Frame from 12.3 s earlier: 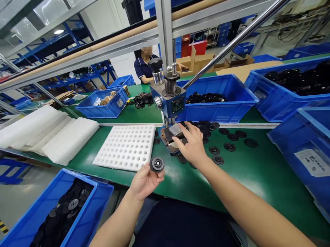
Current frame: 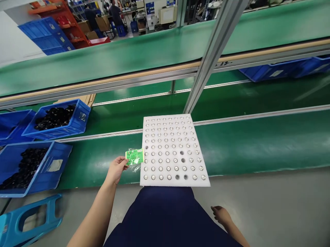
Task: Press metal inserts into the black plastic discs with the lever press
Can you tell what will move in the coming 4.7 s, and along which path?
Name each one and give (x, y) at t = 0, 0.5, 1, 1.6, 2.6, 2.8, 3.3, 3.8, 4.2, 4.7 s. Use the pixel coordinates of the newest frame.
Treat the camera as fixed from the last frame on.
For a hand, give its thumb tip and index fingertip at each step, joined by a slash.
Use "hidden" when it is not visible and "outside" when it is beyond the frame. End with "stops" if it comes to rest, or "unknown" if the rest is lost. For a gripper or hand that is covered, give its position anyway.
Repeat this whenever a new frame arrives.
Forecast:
green label in clear bag: (134, 157) (158, 173) (130, 155) (140, 158) stops
left hand: (129, 158)/(125, 159) (148, 171)/(144, 172) (127, 158)/(121, 151) (148, 160)/(149, 161) (146, 159)/(148, 161) (146, 158)/(148, 161) (146, 159)/(148, 162) stops

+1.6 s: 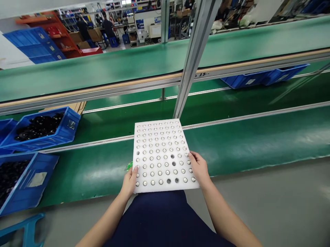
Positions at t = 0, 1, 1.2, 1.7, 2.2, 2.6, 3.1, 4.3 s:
white foam tray of metal inserts: (162, 153) (162, 153) (162, 153) (162, 152) (163, 153) (163, 152) (162, 152) (153, 154)
left hand: (138, 166)/(140, 166) (137, 164)/(139, 167) (137, 164)/(139, 167) (136, 164)/(139, 167) (136, 165)/(139, 167) (136, 165)/(138, 167) (137, 165)/(138, 169) (125, 161)/(128, 166)
right hand: (188, 153)/(187, 152) (187, 152)/(186, 153) (187, 152)/(187, 153) (187, 152)/(187, 152) (187, 153)/(187, 152) (188, 154)/(187, 152) (188, 153)/(187, 153) (178, 141)/(178, 143)

